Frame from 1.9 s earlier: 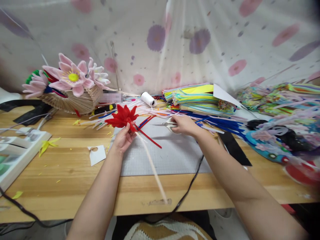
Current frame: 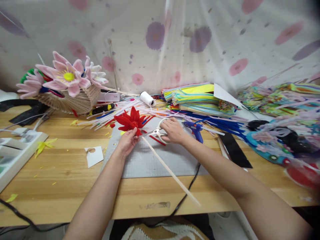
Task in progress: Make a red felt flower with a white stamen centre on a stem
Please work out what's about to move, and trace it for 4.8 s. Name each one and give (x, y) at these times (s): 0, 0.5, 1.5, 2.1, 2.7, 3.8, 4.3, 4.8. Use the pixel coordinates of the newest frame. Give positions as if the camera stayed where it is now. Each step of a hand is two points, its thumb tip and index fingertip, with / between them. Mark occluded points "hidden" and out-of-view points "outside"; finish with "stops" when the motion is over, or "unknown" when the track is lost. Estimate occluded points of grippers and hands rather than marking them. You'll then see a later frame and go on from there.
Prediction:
white-handled scissors: (157, 133) (150, 132) (161, 123) (146, 131) (163, 135) (156, 124) (144, 129) (151, 133)
right hand: (161, 135)/(161, 130) (153, 135)/(155, 130) (151, 129)/(156, 129) (142, 142)/(145, 136) (158, 139)/(162, 134) (148, 132)/(153, 133) (139, 139)/(142, 133) (154, 136)/(156, 130)

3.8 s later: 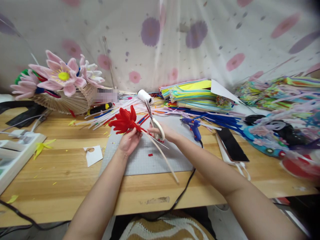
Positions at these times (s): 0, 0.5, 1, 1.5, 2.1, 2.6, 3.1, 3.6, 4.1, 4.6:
red flower on a pale stem: (125, 121) (124, 120) (124, 121) (125, 120) (126, 122) (127, 121) (130, 119) (128, 119) (128, 119) (129, 115)
white-handled scissors: (154, 122) (142, 127) (149, 131) (147, 130) (145, 129) (148, 128) (149, 129) (146, 128) (148, 129) (166, 121)
right hand: (146, 130)/(151, 131) (137, 137)/(141, 131) (153, 134)/(154, 128) (150, 135)/(152, 128) (148, 133)/(150, 126) (151, 131)/(154, 128) (154, 132)/(155, 126) (151, 132)/(153, 126) (154, 131)/(156, 129) (167, 125)/(170, 121)

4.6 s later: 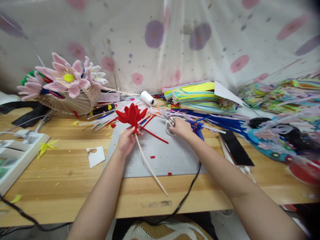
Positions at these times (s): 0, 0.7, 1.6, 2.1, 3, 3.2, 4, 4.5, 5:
red flower on a pale stem: (132, 116) (117, 111) (122, 112) (133, 117) (133, 118) (134, 117) (127, 112) (142, 111) (136, 110)
white-handled scissors: (169, 123) (186, 127) stops
long red pipe cleaner: (155, 136) (147, 129) (156, 109) (157, 122) (165, 105) (169, 119) (169, 129) (167, 103) (189, 125)
left hand: (136, 127)/(139, 126) (121, 119)/(124, 122) (121, 120)/(125, 123) (133, 124)/(134, 130) (138, 121)/(139, 130) (135, 118)/(138, 128) (132, 114)/(132, 124) (150, 117)/(149, 121) (143, 117)/(142, 110)
right hand: (169, 126)/(172, 123) (159, 133)/(159, 131) (162, 125)/(161, 129) (159, 129)/(159, 127) (168, 127)/(164, 126) (167, 124)/(160, 122) (139, 132)/(137, 132) (151, 111)/(153, 101) (159, 105)/(156, 106)

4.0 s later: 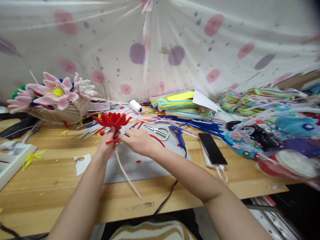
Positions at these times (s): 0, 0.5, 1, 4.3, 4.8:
red flower on a pale stem: (113, 122) (126, 120) (121, 120) (125, 127) (124, 130)
long red pipe cleaner: (146, 136) (143, 114) (155, 132) (153, 144) (157, 149)
left hand: (117, 124)/(118, 133) (134, 125)/(134, 129) (127, 126)/(127, 120) (132, 129)/(131, 121) (124, 120)/(128, 120)
right hand: (123, 139)/(122, 139) (134, 120)/(137, 111) (138, 115)/(137, 116) (134, 138)/(133, 110) (135, 134)/(142, 139)

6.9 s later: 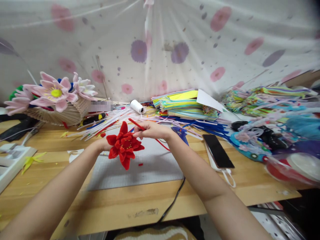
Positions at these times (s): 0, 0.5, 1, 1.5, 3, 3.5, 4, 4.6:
red flower on a pale stem: (124, 145) (126, 150) (127, 150) (128, 132) hidden (127, 133) (124, 123) (120, 111)
long red pipe cleaner: (155, 138) (157, 132) (136, 126) (141, 131) (139, 132) (138, 125) (168, 139) (167, 140)
left hand: (128, 152)/(136, 144) (126, 158)/(135, 150) unknown
right hand: (133, 136)/(138, 138) (134, 127)/(133, 128) (129, 136)/(132, 134) (132, 138)/(138, 137) (135, 142)/(135, 133) (138, 137)/(137, 135) (138, 141)/(144, 135) (141, 133)/(139, 132)

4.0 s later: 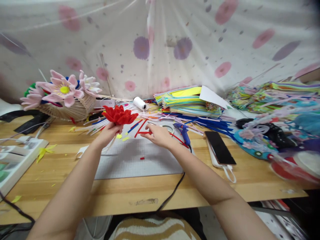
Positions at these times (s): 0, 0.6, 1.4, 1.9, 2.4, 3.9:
red flower on a pale stem: (127, 118) (123, 106) (130, 124) (131, 124) (128, 123) (129, 114)
long red pipe cleaner: (169, 134) (168, 136) (165, 144) (161, 141) (160, 138) (137, 124)
right hand: (140, 135)/(146, 130) (143, 128)/(142, 128) (136, 131)/(135, 132) (135, 132)/(134, 132) (135, 129)/(134, 131) (135, 124)/(134, 126)

